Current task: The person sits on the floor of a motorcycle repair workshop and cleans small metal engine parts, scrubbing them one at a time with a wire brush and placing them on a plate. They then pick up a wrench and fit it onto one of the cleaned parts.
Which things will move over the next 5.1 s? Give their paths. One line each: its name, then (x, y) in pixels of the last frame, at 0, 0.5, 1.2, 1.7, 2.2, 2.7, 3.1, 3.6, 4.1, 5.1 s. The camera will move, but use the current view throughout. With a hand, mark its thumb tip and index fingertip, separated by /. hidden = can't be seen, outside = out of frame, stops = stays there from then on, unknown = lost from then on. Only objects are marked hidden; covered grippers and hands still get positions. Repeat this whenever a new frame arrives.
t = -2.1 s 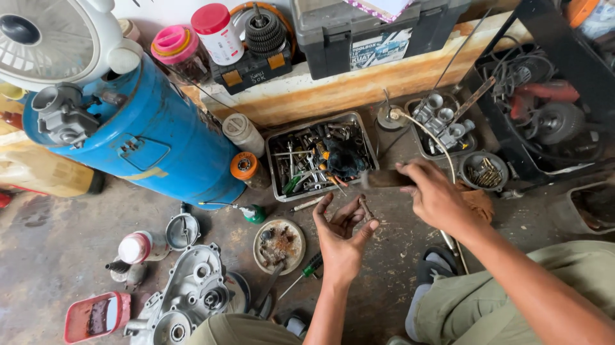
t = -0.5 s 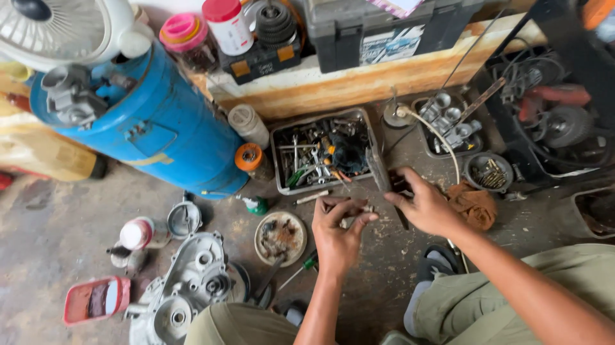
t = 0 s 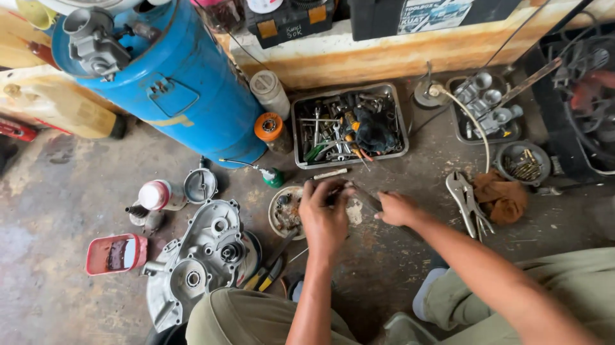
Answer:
flat dark metal bar (file): (371, 202) (365, 214) hidden hidden (388, 233) stops
small rusty threaded metal shaft: (336, 190) (272, 201) (288, 199) (306, 197) (309, 197) (306, 203) (307, 206) (309, 205) (305, 206) (325, 213)
silver wrench: hidden hidden hidden hidden hidden hidden hidden hidden (348, 152) (352, 206)
dark blue and orange rag: (373, 130) (373, 130) (373, 130) (373, 130) (373, 130) (373, 130) (373, 130) (369, 128) (373, 124) (345, 158)
left hand: (357, 189)/(346, 183) (271, 206)/(270, 200) (291, 203)/(288, 200) (306, 198)/(303, 195) (309, 199)/(309, 197) (308, 207)/(307, 208) (309, 210)/(306, 208) (310, 210)/(309, 209) (309, 210)/(306, 209) (323, 223)/(334, 213)
right hand: (377, 217)/(381, 198) (365, 226)/(372, 208) (348, 198)/(350, 193) (346, 204)/(347, 198) (340, 164)/(339, 161) (343, 156)/(342, 153) (336, 144)/(345, 145) (336, 138)/(342, 140) (352, 125)/(346, 113) (376, 219)/(354, 196)

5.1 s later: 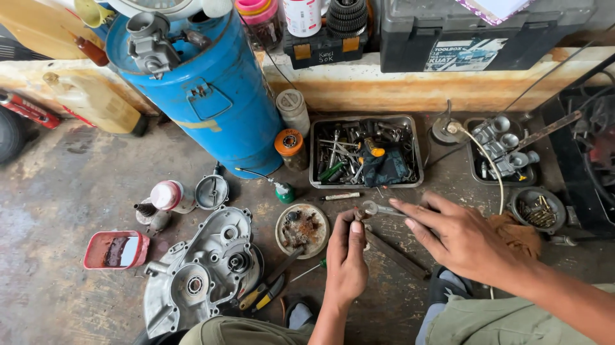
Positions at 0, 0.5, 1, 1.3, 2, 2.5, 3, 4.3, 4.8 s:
small rusty threaded metal shaft: (358, 216) (361, 216) (373, 224) (379, 229) (384, 233) stops
silver wrench: (387, 211) (386, 219) (395, 229) (399, 232) (409, 232) (409, 233) (416, 228) (417, 247) (417, 246)
left hand: (356, 224)/(367, 216) (360, 224)/(362, 213) (370, 229)/(378, 231) (376, 233)/(390, 244) (380, 240)/(379, 234) (377, 236)/(378, 235) (371, 237)/(376, 243) stops
right hand: (410, 226)/(391, 201) (405, 239)/(388, 215) (394, 239)/(379, 212) (398, 237)/(382, 218) (403, 241)/(386, 221) (403, 244)/(389, 227) (398, 262)/(391, 228) (398, 248)/(391, 230) (397, 244)/(393, 232)

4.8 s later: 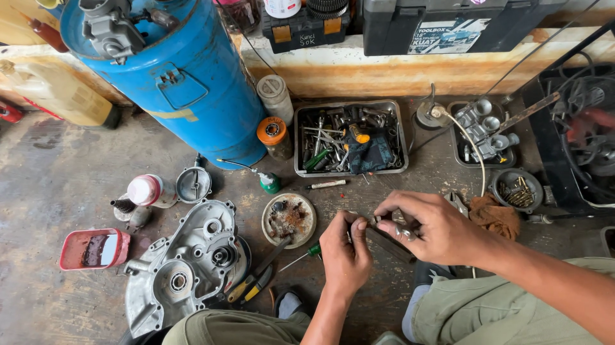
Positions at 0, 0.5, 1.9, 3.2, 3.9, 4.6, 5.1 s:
small rusty threaded metal shaft: (371, 220) (371, 220) (368, 217) (369, 212) (367, 212) (326, 187) (323, 177)
silver wrench: (404, 230) (402, 231) (410, 218) (403, 220) (405, 214) hidden hidden
small metal sleeve nut: (379, 218) (378, 219) (388, 208) (383, 211) (383, 209) (373, 196) (370, 192)
left hand: (360, 222)/(362, 228) (361, 220)/(363, 227) (360, 218)/(363, 226) (360, 209)/(367, 224) (356, 208)/(363, 226) (318, 184)/(334, 200) (317, 176)/(332, 188)
right hand: (385, 229)/(380, 217) (386, 230)/(378, 217) (392, 222)/(385, 208) (386, 220)/(379, 210) (386, 217)/(376, 207) (375, 210)/(373, 202) (365, 198)/(364, 196)

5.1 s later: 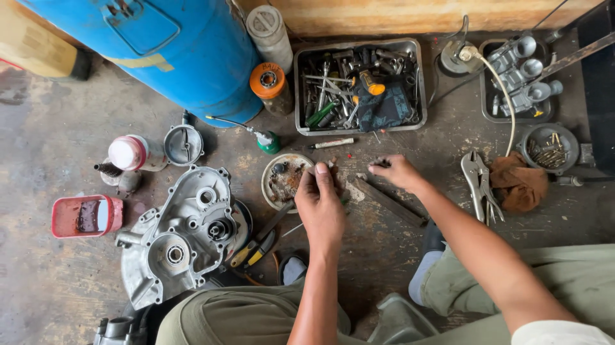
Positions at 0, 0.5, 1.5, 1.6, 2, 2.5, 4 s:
flat dark metal bar (file): (389, 202) (389, 202) (389, 202) (389, 202) (389, 202) (389, 202) (377, 190)
small rusty threaded metal shaft: (328, 166) (336, 173) (335, 183) (338, 183) (342, 186) stops
silver wrench: hidden (397, 148) (370, 232) (370, 237) (369, 243) (372, 247) hidden
left hand: (320, 166)/(339, 178) (326, 175)/(338, 173) (314, 184)/(346, 173) (314, 184)/(343, 173) (315, 190)/(355, 171) (319, 188)/(361, 169) (335, 192)/(353, 179)
right hand: (373, 172)/(372, 168) (371, 168)/(364, 163) (364, 229)/(331, 212) (368, 233)/(340, 223) (370, 235)/(342, 228) (354, 251)/(343, 245) (383, 209)/(396, 187)

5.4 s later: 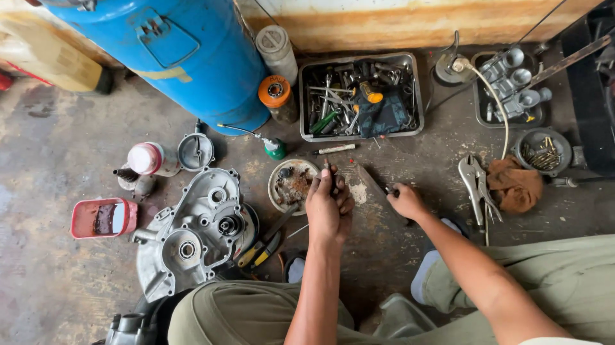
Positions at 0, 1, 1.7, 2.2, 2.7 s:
flat dark metal bar (file): (382, 194) (389, 144) (397, 163) (396, 175) (396, 168)
small rusty threaded metal shaft: (332, 177) (352, 178) (362, 172) stops
left hand: (323, 169)/(332, 168) (352, 182)/(359, 187) (361, 180)/(365, 184) (371, 183)/(370, 187) (373, 180)/(373, 186)
right hand: (388, 197)/(393, 191) (405, 164)/(406, 142) (413, 177)/(408, 160) (415, 189)/(405, 167) (409, 183)/(402, 162)

